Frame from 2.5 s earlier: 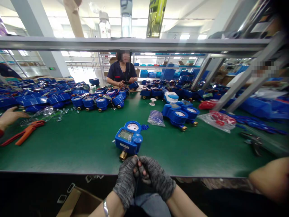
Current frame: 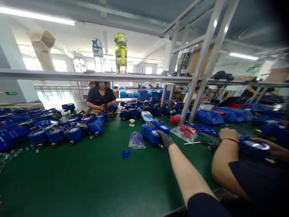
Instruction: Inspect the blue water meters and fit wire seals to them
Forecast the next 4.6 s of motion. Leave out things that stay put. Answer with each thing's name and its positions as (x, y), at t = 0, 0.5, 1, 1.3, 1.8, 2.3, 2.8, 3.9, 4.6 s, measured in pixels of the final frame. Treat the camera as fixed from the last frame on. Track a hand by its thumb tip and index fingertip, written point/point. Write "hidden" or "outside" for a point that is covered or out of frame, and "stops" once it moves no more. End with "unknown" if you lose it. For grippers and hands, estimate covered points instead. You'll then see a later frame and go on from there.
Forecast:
blue water meter: (149, 148) (147, 167) (99, 183) (97, 174) stops

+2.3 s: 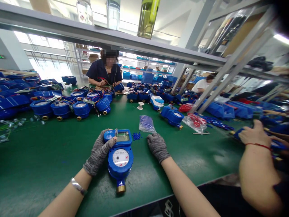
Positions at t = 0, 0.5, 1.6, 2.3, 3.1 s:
left hand: (117, 137)/(113, 131) (116, 137)/(113, 131) (116, 139)/(112, 132) (115, 139)/(110, 133) (107, 136)/(109, 134)
right hand: (149, 138)/(148, 139) (149, 137)/(148, 137) (128, 157)/(130, 158) (132, 159)/(129, 150) (143, 134)/(141, 135)

